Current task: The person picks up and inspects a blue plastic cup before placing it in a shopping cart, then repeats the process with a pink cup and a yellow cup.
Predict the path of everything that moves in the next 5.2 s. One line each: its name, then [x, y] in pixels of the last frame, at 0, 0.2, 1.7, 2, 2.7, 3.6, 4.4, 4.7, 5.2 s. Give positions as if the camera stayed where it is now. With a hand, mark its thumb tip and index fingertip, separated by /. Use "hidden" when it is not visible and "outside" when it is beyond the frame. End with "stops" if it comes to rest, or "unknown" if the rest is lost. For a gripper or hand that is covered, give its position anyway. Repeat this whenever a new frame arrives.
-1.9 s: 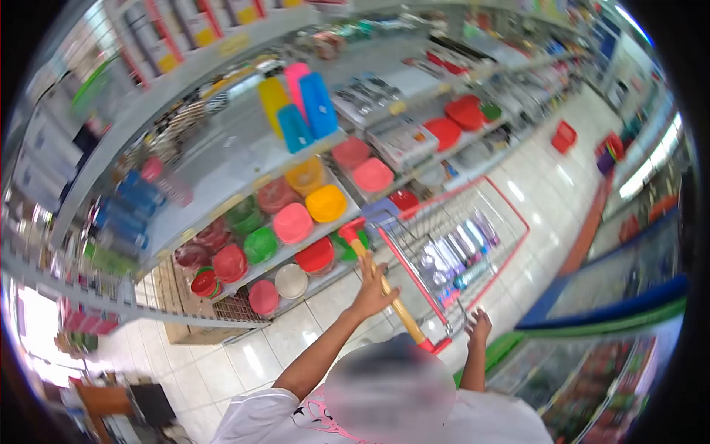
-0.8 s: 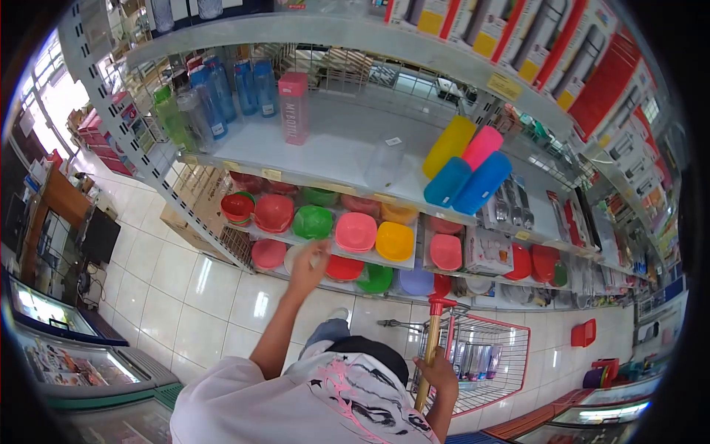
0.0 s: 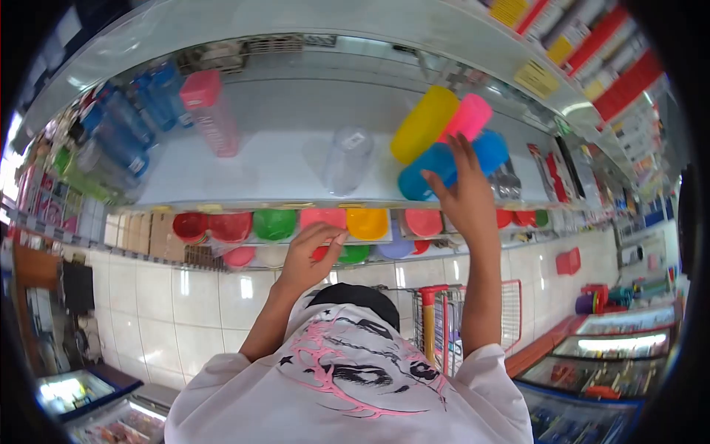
pink square bottle: [211, 113] [211, 113] [201, 153] stops
green plastic cup: hidden hidden hidden hidden [427, 212] [428, 168] [425, 173] stops
blue plastic cup: [426, 172] [426, 172] [427, 173] [431, 170] [470, 215] [494, 269] [474, 293] [474, 294] [468, 293]
left hand: [341, 242]/[340, 234] [222, 145]/[174, 128] [221, 187]/[180, 172] [378, 226]/[373, 189] [434, 246]/[432, 187] [429, 202]/[420, 159] [421, 196]/[414, 162] [429, 198]/[418, 165] [428, 239]/[429, 193]
right hand: [431, 172]/[452, 139] [433, 187]/[454, 151] [430, 176]/[445, 146] [432, 174]/[448, 143] [500, 211]/[491, 193] [531, 278]/[507, 258] [505, 301]/[488, 283] [506, 308]/[487, 283] [478, 316]/[484, 310]

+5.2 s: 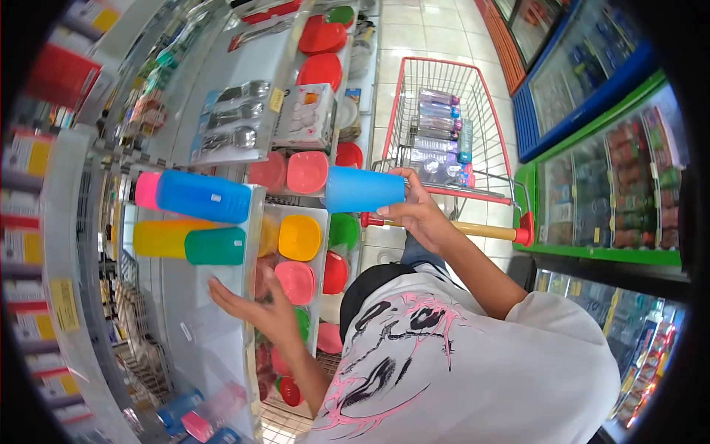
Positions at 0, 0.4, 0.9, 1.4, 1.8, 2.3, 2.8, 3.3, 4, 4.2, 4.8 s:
blue plastic cup: [364, 190] [487, 118] [409, 159] [404, 167] stops
blue plastic cup: [195, 194] [195, 194] [195, 194] [195, 194] [195, 194] [195, 194] [195, 194] [195, 195] [196, 190] [195, 187] [187, 177]
left hand: [268, 272]/[217, 277] [376, 232]/[357, 211] [392, 198]/[388, 185] [392, 198]/[388, 192] [390, 201]/[388, 198] [388, 202]/[389, 199] [392, 209]/[392, 204] [279, 259]/[263, 251] [274, 198]/[226, 195] stops
right hand: [387, 203]/[390, 173] [506, 128]/[481, 134] [411, 160]/[417, 146] [404, 174]/[407, 158] [407, 179]/[407, 161] [412, 143]/[414, 140] [361, 121]/[356, 115] [182, 226]/[160, 173] [186, 220]/[163, 177] [187, 220]/[170, 180] [177, 207]/[169, 180]

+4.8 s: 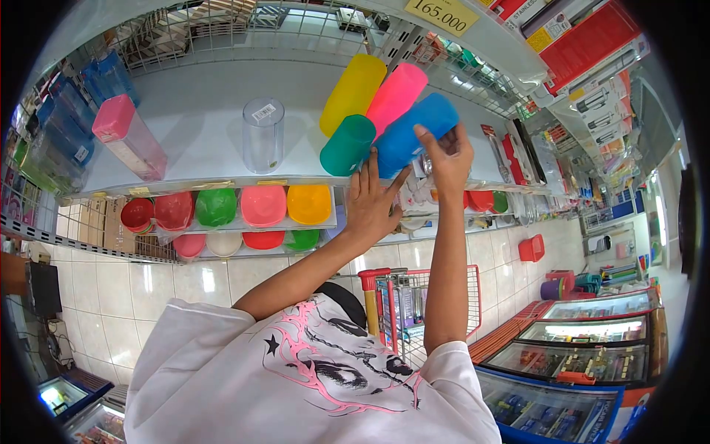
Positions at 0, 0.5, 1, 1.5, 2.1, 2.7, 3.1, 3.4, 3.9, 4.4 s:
blue plastic cup: [424, 125] [507, 195] [413, 277] [398, 269] [405, 281] [465, 304] [397, 289] [389, 287] [377, 290] [374, 286]
left hand: [397, 207]/[407, 167] [395, 235]/[407, 194] [411, 311]/[443, 242] [384, 269]/[383, 236] [398, 295]/[405, 252] [373, 271]/[375, 239] [242, 289]/[235, 280] [217, 308]/[213, 303] [224, 319]/[220, 318] [224, 324]/[219, 323]
right hand: [419, 128]/[434, 115] [529, 223]/[508, 189] [451, 281]/[426, 262] [428, 296]/[435, 268] [429, 302]/[421, 293] [463, 319]/[478, 316] [403, 297]/[416, 289] [393, 294]/[404, 285] [378, 296]/[388, 283] [374, 291]/[383, 284]

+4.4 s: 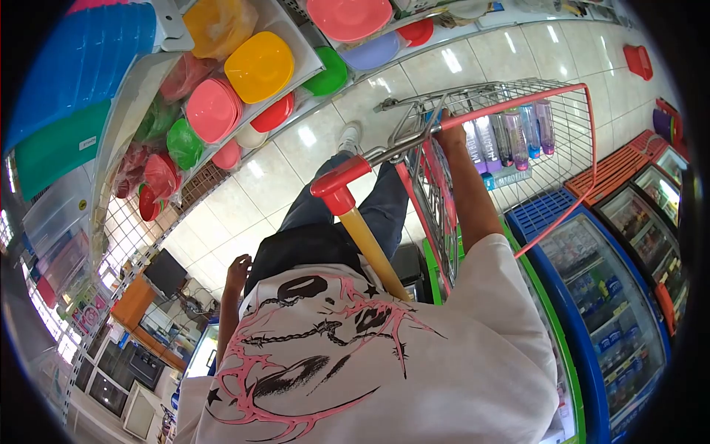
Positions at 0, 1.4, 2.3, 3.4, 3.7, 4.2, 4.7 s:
blue plastic cup: [69, 75] hidden hidden [266, 235] [265, 238] [297, 230] [316, 249]
left hand: [249, 256]/[248, 252] [171, 179]/[91, 142] [175, 134]/[71, 97] [218, 381]/[135, 308] [209, 367]/[163, 294] [190, 346]/[187, 270] [228, 348]/[202, 278]

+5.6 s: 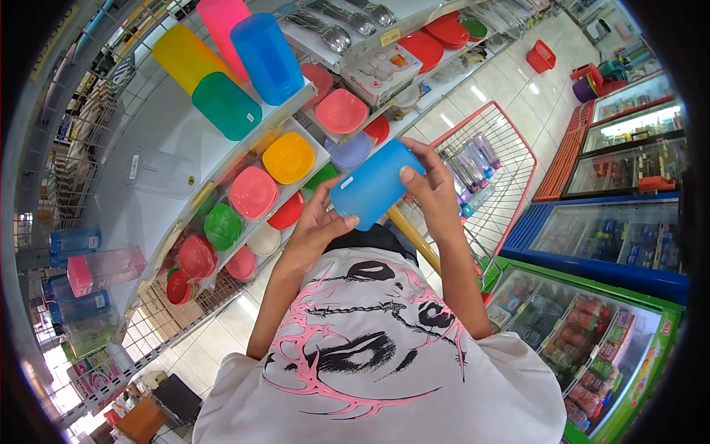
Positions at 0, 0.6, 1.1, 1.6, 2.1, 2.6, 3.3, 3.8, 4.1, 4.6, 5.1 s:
blue plastic cup: [376, 184] [384, 205] [444, 171] [431, 173] [419, 177] stops
blue plastic cup: [265, 57] [265, 57] [265, 57] [265, 57] [265, 57] [265, 57] [265, 57] [265, 56] [264, 55] [266, 52] [404, 5]
left hand: [355, 215]/[348, 179] [387, 245]/[378, 161] [361, 209]/[340, 163] [295, 277]/[283, 275] [297, 287]/[290, 287] [297, 295]/[293, 296] [290, 239]/[296, 235] [322, 129]/[303, 94] [324, 115]/[297, 78] [321, 113]/[295, 76] [323, 122]/[301, 84]
right hand: [400, 168]/[399, 146] [379, 220]/[387, 171] [458, 200]/[470, 163] [438, 178]/[446, 164] [426, 187]/[428, 171] [419, 191]/[420, 173] [455, 140]/[455, 140] [244, 68]/[244, 15] [235, 65]/[239, 20] [236, 60]/[237, 20] outside

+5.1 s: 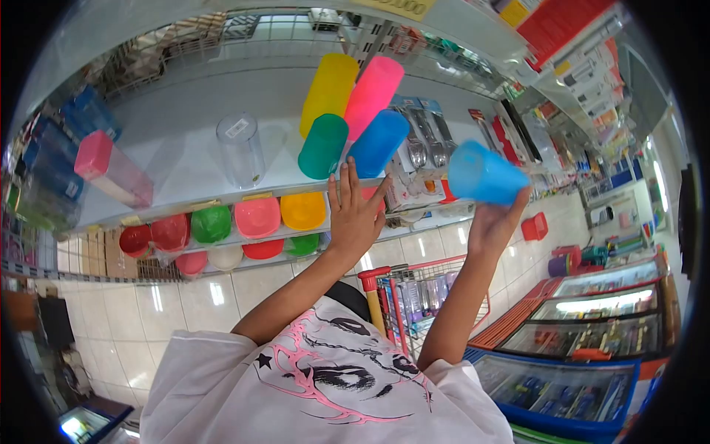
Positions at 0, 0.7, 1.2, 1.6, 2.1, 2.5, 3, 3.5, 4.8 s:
blue plastic cup: [487, 174] [391, 289] [409, 348] [422, 377] [430, 378] [435, 336] [424, 393] [421, 359] [385, 285]
left hand: [381, 211]/[389, 177] [391, 293]/[396, 252] [409, 375]/[422, 327] [426, 394]/[426, 363] [435, 394]/[441, 366] [431, 366]/[442, 353] [432, 425]/[476, 385] [397, 373]/[413, 338] [243, 325]/[239, 322]
right hand: [527, 187]/[516, 167] [408, 311]/[433, 286] [430, 382]/[450, 348] [436, 411]/[462, 384] [453, 407]/[459, 391] [456, 412]/[456, 398] [425, 412]/[447, 386] [436, 377]/[452, 363] [388, 289]/[399, 280]

